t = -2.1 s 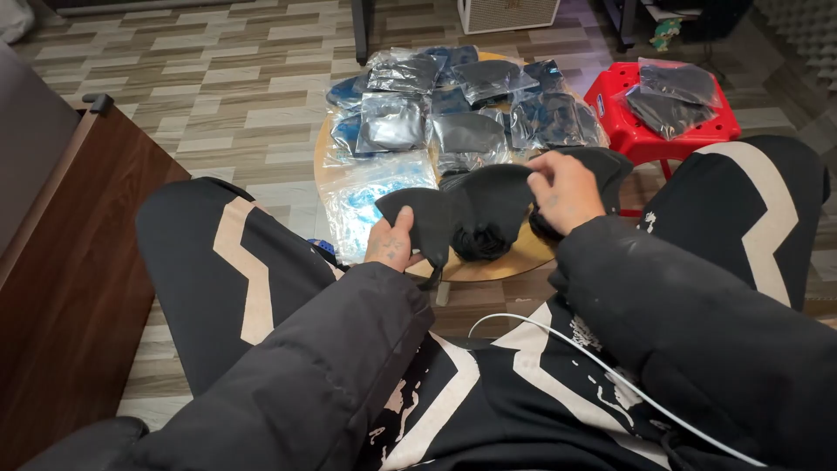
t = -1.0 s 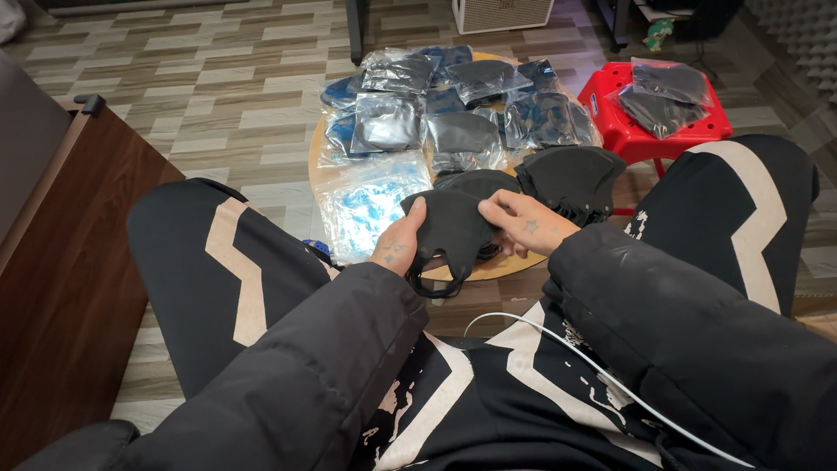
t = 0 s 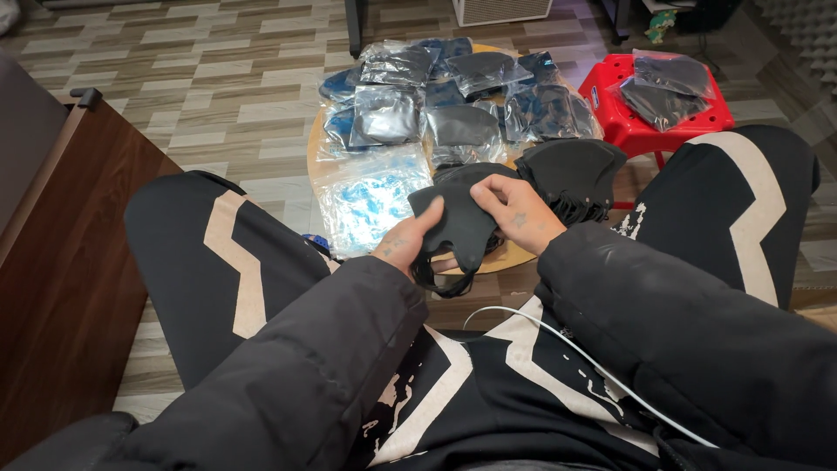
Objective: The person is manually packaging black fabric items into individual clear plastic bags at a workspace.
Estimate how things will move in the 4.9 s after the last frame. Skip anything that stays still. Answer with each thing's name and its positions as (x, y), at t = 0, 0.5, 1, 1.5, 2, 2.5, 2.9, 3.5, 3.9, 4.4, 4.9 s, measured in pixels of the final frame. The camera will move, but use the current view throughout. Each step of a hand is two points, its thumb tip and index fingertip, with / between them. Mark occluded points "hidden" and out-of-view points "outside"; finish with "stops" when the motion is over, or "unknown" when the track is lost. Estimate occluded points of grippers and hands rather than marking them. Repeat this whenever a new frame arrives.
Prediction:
stack of black fabric masks: (455, 220) (434, 225) (435, 226) (433, 223) (431, 223) (445, 225) (454, 222) (454, 220) (428, 225) stops
black fabric mask: hidden (479, 188) (479, 188) (475, 195) (444, 217) (449, 218) (456, 219) hidden hidden hidden hidden
left hand: (452, 196)/(449, 213) (418, 210)/(406, 219) (416, 216)/(405, 225) (414, 211)/(404, 219) (420, 198)/(406, 206) (412, 166)/(436, 202) (424, 187)/(435, 198) (415, 173)/(439, 179) (408, 215)/(396, 228) (411, 215)/(396, 224) (416, 217)/(400, 226)
right hand: (471, 188)/(467, 200) (479, 227)/(485, 198) (483, 225)/(492, 215) (510, 196)/(506, 186) (484, 209)/(476, 204) (486, 209)/(485, 209) (479, 196)/(477, 215) (477, 190)/(472, 209) (486, 203)/(485, 206) (483, 233)/(489, 209) (489, 223)/(494, 214)

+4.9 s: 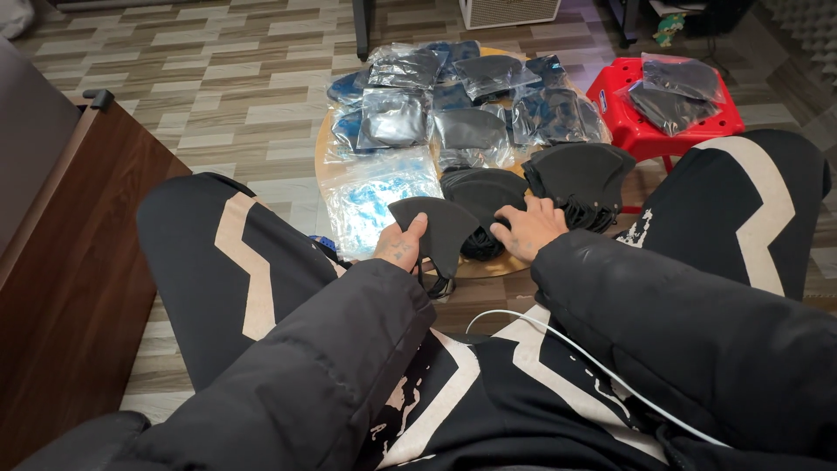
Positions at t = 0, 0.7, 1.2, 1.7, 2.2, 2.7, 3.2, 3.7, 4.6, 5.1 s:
stack of black fabric masks: (439, 226) (418, 213) (440, 226) (452, 228) (460, 221) (465, 220) (437, 222) (436, 223) (438, 225) (424, 218)
black fabric mask: (485, 192) (493, 190) (450, 218) (456, 223) hidden hidden hidden hidden hidden hidden
black fabric mask: hidden hidden hidden hidden hidden hidden (483, 190) (483, 190) (484, 193) (502, 188)
left hand: (422, 219)/(405, 228) (402, 207)/(389, 215) (442, 200)/(430, 204) (440, 192)/(431, 209) (412, 175)/(429, 172) (442, 181)/(457, 197) (420, 209)/(408, 218) (418, 213)/(401, 223) (421, 214)/(404, 221) (413, 204)/(395, 211)
right hand: (494, 225)/(499, 216) (531, 185)/(524, 177) (488, 210)/(488, 203) (487, 210)/(488, 208) (482, 199)/(477, 216) (481, 192)/(476, 210) (482, 222)/(488, 203) (486, 230)/(495, 217) (496, 218)/(504, 212) (546, 167)/(541, 160)

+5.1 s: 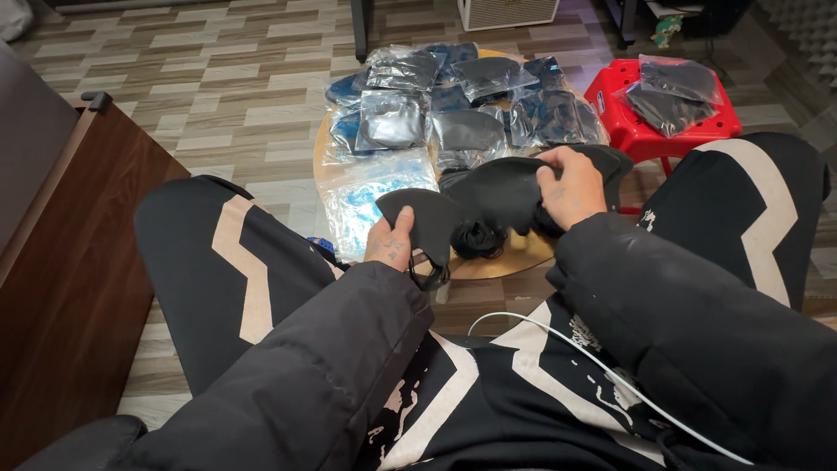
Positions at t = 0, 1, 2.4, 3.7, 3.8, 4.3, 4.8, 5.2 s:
stack of black fabric masks: (424, 220) (455, 230) (461, 220) (432, 223) (433, 224) (434, 224) (433, 223) (425, 216)
black fabric mask: (502, 190) (459, 226) hidden hidden hidden hidden hidden hidden
black fabric mask: hidden hidden hidden (484, 192) (484, 192) (484, 192) (486, 197) (503, 203)
left hand: (413, 205)/(395, 213) (453, 180)/(441, 202) (413, 177)/(430, 171) (409, 216)/(393, 218) (409, 215)/(395, 217) (413, 214)/(397, 217) (414, 214)/(396, 216) (405, 205)/(390, 207)
right hand: (546, 168)/(541, 161) (487, 209)/(487, 225) (483, 191)/(474, 209) (482, 230)/(488, 210) (481, 233)/(488, 214) (488, 222)/(494, 217) (519, 196)/(519, 175) (528, 183)/(526, 178)

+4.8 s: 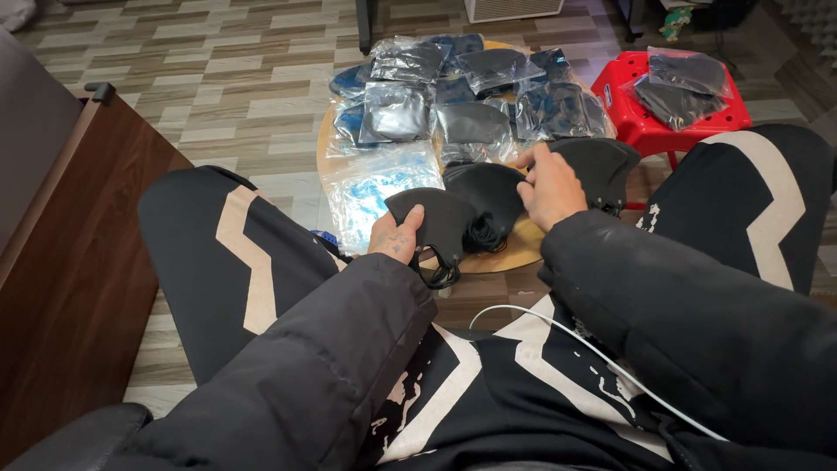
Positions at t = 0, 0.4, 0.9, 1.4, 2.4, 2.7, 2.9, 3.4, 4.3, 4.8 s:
stack of black fabric masks: (437, 217) (429, 210) (452, 225) (462, 222) (466, 210) (455, 216) (430, 215) (429, 212) (433, 215) (424, 209)
black fabric mask: (490, 191) (508, 197) (462, 218) (466, 218) hidden hidden hidden hidden hidden hidden
left hand: (417, 207)/(400, 210) (409, 198)/(394, 200) (451, 199)/(434, 197) (454, 188)/(442, 199) (421, 169)/(434, 186) (443, 201)/(434, 212) (415, 205)/(403, 213) (406, 208)/(392, 215) (417, 207)/(401, 214) (411, 200)/(394, 208)
right hand: (524, 190)/(524, 169) (533, 177)/(531, 172) (490, 202)/(496, 200) (489, 192)/(491, 193) (485, 180)/(484, 202) (488, 180)/(485, 200) (493, 209)/(498, 201) (489, 223)/(496, 213) (497, 218)/(510, 210) (542, 170)/(536, 162)

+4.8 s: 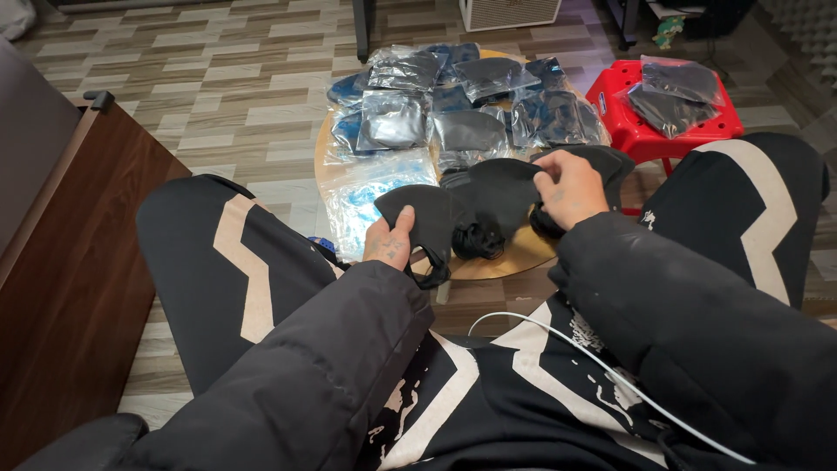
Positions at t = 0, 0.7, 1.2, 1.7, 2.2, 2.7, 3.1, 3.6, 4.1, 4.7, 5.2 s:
stack of black fabric masks: (422, 216) (449, 230) (460, 227) (461, 219) (459, 218) (446, 224) (435, 220) stops
black fabric mask: (497, 191) (458, 223) (461, 225) hidden hidden hidden hidden hidden hidden hidden hidden
black fabric mask: hidden hidden hidden hidden hidden hidden (483, 199) (483, 199) (483, 199) (482, 204) (501, 187)
left hand: (410, 206)/(393, 215) (449, 209)/(435, 209) (439, 202)/(434, 214) (418, 181)/(436, 176) (408, 176)/(431, 171) (428, 214)/(419, 223) (414, 217)/(399, 223) (418, 214)/(402, 221) (418, 215)/(404, 221) (415, 218)/(399, 223) (412, 212)/(397, 218)
right hand: (539, 178)/(533, 169) (489, 208)/(496, 209) (484, 200)/(487, 209) (483, 193)/(474, 212) (481, 192)/(472, 209) (482, 195)/(484, 210) (482, 234)/(488, 214) (482, 233)/(493, 216) (485, 224)/(494, 215) (484, 222)/(492, 217) (529, 181)/(528, 172)

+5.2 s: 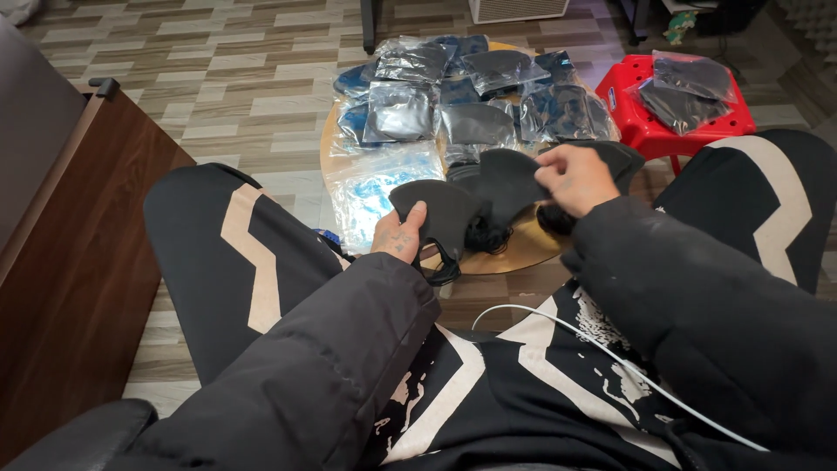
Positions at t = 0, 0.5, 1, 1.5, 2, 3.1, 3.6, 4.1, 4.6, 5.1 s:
stack of black fabric masks: (439, 212) (453, 225) (465, 226) (471, 215) (474, 214) (480, 233) (486, 198) stops
black fabric mask: (507, 182) (465, 218) (475, 219) (472, 214) hidden hidden hidden hidden hidden hidden
left hand: (417, 206)/(402, 211) (439, 204)/(428, 203) (450, 175)/(444, 207) (420, 170)/(444, 168) (424, 174)/(444, 167) (469, 213)/(460, 212) (434, 183)/(420, 190) (428, 228)/(406, 214) (391, 218)/(374, 210) (388, 215)/(371, 211)
right hand: (536, 176)/(534, 167) (498, 206)/(498, 197) (491, 206)/(499, 198) (498, 189)/(491, 213) (493, 182)/(495, 219) (487, 190)/(495, 212) (494, 187)/(498, 185) (504, 185)/(507, 187) stops

